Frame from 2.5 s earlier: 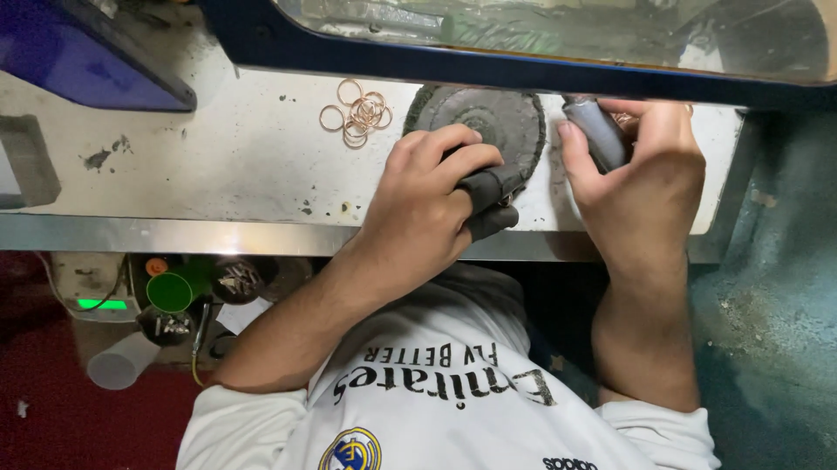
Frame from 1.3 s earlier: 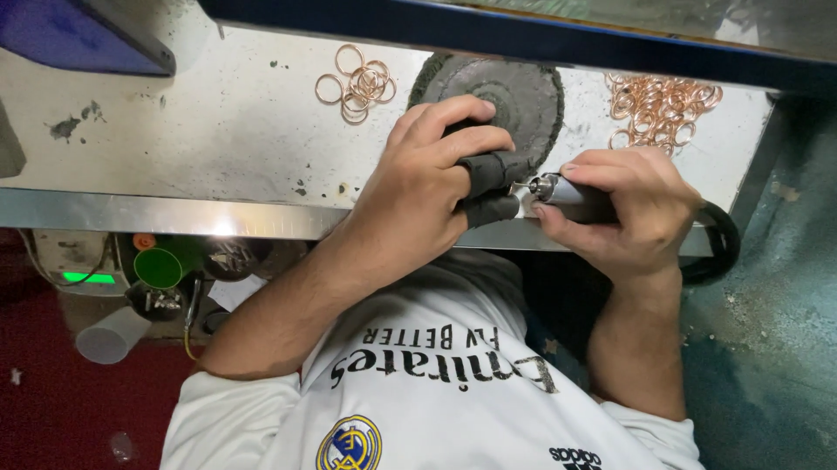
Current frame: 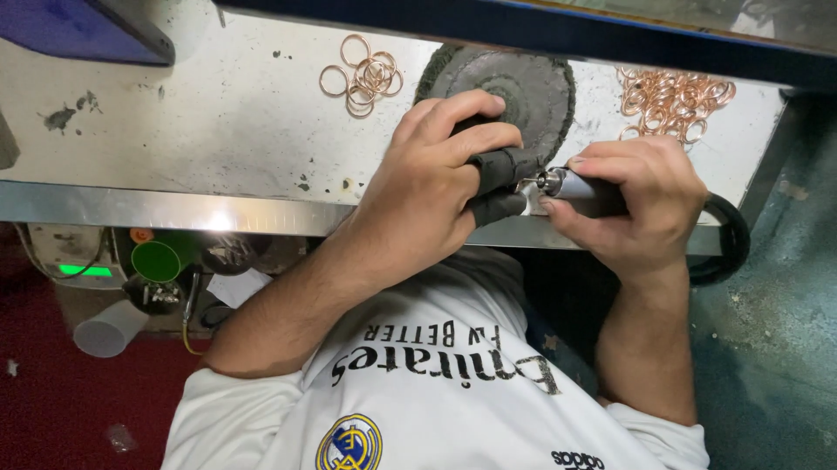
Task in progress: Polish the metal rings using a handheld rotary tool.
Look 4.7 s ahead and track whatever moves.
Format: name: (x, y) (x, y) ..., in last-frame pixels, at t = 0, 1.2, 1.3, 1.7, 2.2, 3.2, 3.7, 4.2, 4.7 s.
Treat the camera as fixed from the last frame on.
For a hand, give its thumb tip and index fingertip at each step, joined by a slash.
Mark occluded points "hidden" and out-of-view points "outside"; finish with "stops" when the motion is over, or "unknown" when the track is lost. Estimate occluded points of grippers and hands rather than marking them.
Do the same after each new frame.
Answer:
handheld rotary tool: (578, 187) (582, 188) (581, 185) (580, 184) (581, 182) (626, 182) (623, 193) (515, 257) (501, 256)
copper-colored metal ring: (522, 187) (526, 187) (525, 185) (527, 185) (527, 186) (513, 180) (467, 136) (423, 92) (423, 92)
left hand: (480, 185)/(480, 192) (466, 195)/(466, 204) (476, 190)/(470, 199) (466, 194)/(468, 200) (464, 195)/(464, 201) (524, 204)/(518, 151) (417, 102)/(353, 80) (494, 280)/(484, 209) (487, 274)/(486, 257)
right hand: (543, 200)/(581, 163) (545, 201)/(583, 165) (545, 196)/(583, 161) (544, 200)/(583, 163) (544, 200)/(586, 160) (583, 186)/(642, 162) (591, 197)/(640, 170) (508, 294)/(541, 240) (476, 298)/(525, 241)

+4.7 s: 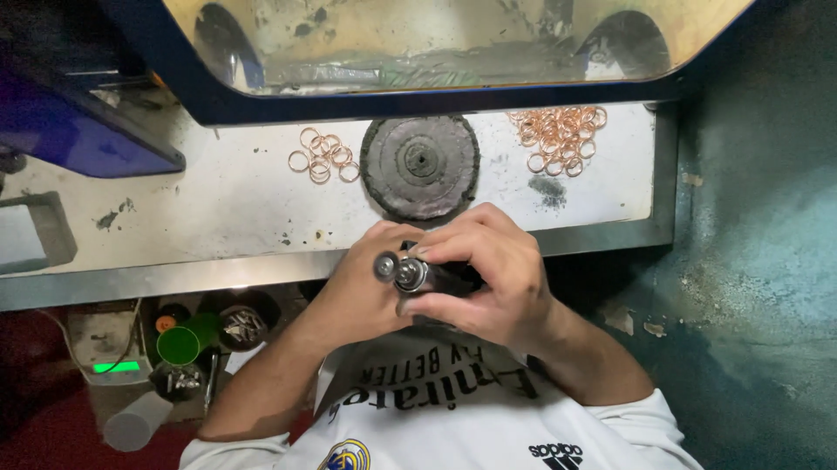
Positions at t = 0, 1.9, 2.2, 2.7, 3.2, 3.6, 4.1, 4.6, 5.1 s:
handheld rotary tool: (429, 277) (437, 250) (445, 261) (613, 213) (627, 169) (473, 192) (497, 154) (500, 156) (522, 134)
copper-colored metal ring: hidden hidden hidden hidden (584, 178) (449, 201) (444, 206) stops
left hand: (431, 298)/(428, 283) (464, 287)/(464, 260) (459, 288)/(460, 240) (373, 237)/(403, 203) (431, 225)/(414, 178) (434, 228)/(397, 218) (450, 213)/(424, 195) (442, 212)/(421, 200) (417, 217)/(412, 213)

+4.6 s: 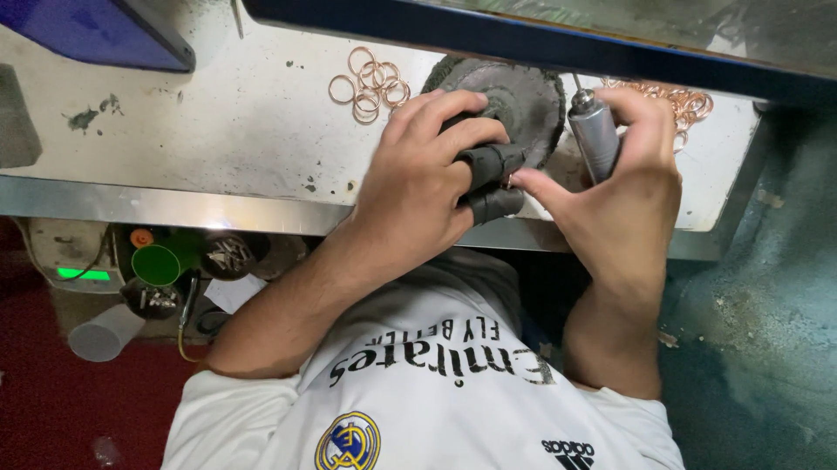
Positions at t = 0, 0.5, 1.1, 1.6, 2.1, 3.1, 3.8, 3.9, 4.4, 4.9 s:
handheld rotary tool: (594, 133) (625, 110) (644, 121) (585, 198) (570, 193) stops
left hand: (511, 190)/(487, 169) (475, 188)/(472, 182) (477, 188)/(474, 180) (464, 187)/(461, 193) (472, 185)/(465, 194) (465, 194)/(467, 198) stops
right hand: (526, 168)/(609, 103) (604, 94)/(657, 94) (595, 111)/(666, 112) (553, 205)/(593, 173) (537, 203)/(575, 170) stops

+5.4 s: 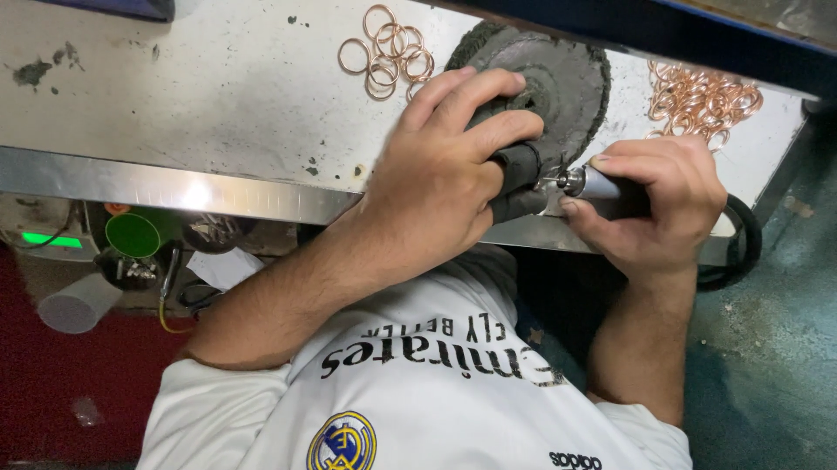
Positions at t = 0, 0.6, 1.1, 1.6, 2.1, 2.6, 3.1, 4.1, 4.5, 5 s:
handheld rotary tool: (599, 184) (668, 186) (691, 187) (691, 194) (738, 194) (715, 187) (677, 188) (625, 155) (690, 122) (657, 189)
copper-colored metal ring: (543, 187) (545, 182) (548, 178) (486, 144) (414, 104) stops
copper-colored metal ring: hidden hidden hidden hidden (647, 156) (655, 156) (633, 170) (547, 192) (549, 190) (553, 196)
left hand: (480, 188)/(483, 190) (483, 185)/(483, 192) (491, 193)/(478, 199) (380, 103)/(366, 90) (465, 233)/(434, 253) (426, 206)/(403, 173) (450, 225)/(442, 166) (494, 194)/(496, 199) (488, 204)/(487, 206) (489, 199)/(489, 205)
right hand: (560, 198)/(602, 163) (615, 197)/(682, 169) (650, 185)/(707, 175) (658, 185)/(713, 174) (676, 164)/(738, 167) (660, 158)/(713, 167) (636, 159)/(662, 163) (563, 173)/(631, 139) (655, 98)/(720, 106) (623, 194)/(676, 170)

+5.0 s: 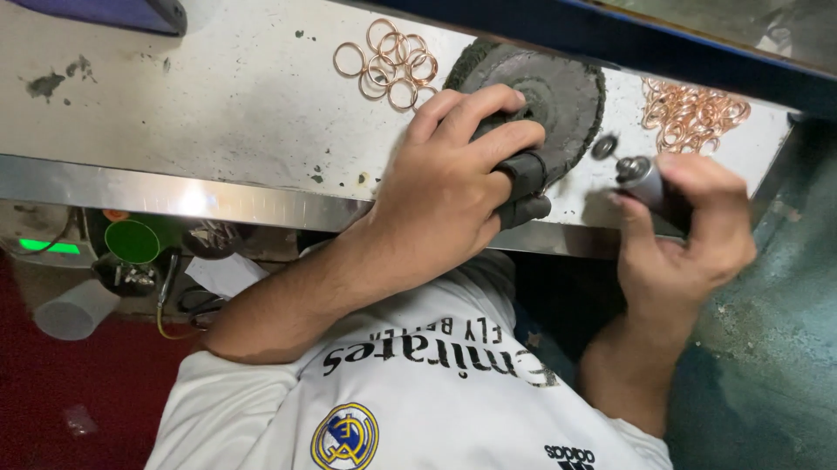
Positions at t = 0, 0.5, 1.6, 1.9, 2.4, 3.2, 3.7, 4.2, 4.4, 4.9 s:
handheld rotary tool: (649, 185) (598, 202) (597, 197) (599, 201) (600, 198) (599, 202) (600, 196) (596, 198) (608, 202) (639, 166)
left hand: (483, 197)/(483, 203) (484, 198)/(486, 205) (487, 198)/(490, 204) (488, 202)/(490, 206) (486, 199)/(487, 205) (488, 200)/(491, 205) (489, 199)/(490, 206) (490, 199)/(491, 205) (488, 198)/(491, 204) (488, 198)/(493, 188)
right hand: (615, 190)/(667, 166) (563, 212)/(606, 178) (564, 209)/(605, 177) (563, 211)/(602, 180) (564, 211)/(605, 178) (562, 214)/(603, 179) (567, 210)/(607, 177) (562, 211)/(603, 177) (577, 213)/(623, 175) (551, 180)/(663, 115)

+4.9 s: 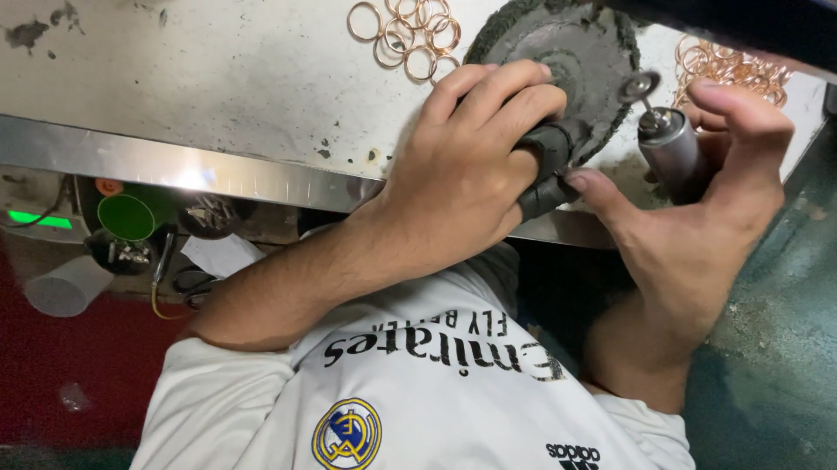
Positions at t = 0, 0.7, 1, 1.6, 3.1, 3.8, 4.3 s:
handheld rotary tool: (672, 153) (703, 146) (726, 185) (743, 200) (660, 176) (680, 144) (680, 148)
copper-colored metal ring: (565, 172) (554, 172) (555, 163) (488, 79) hidden hidden hidden
copper-colored metal ring: hidden hidden hidden hidden (597, 175) (578, 178) (563, 181)
left hand: (504, 182)/(511, 173) (518, 176)/(506, 171) (516, 180)/(505, 159) (430, 95)/(422, 73) (504, 152)/(488, 94) (514, 154)/(506, 182) (509, 172)/(508, 183)
right hand: (574, 166)/(703, 99) (613, 144)/(733, 93) (672, 165)/(757, 139) (698, 179)/(781, 150) (610, 164)/(651, 142) (585, 159)/(668, 107) (615, 151)/(722, 111)

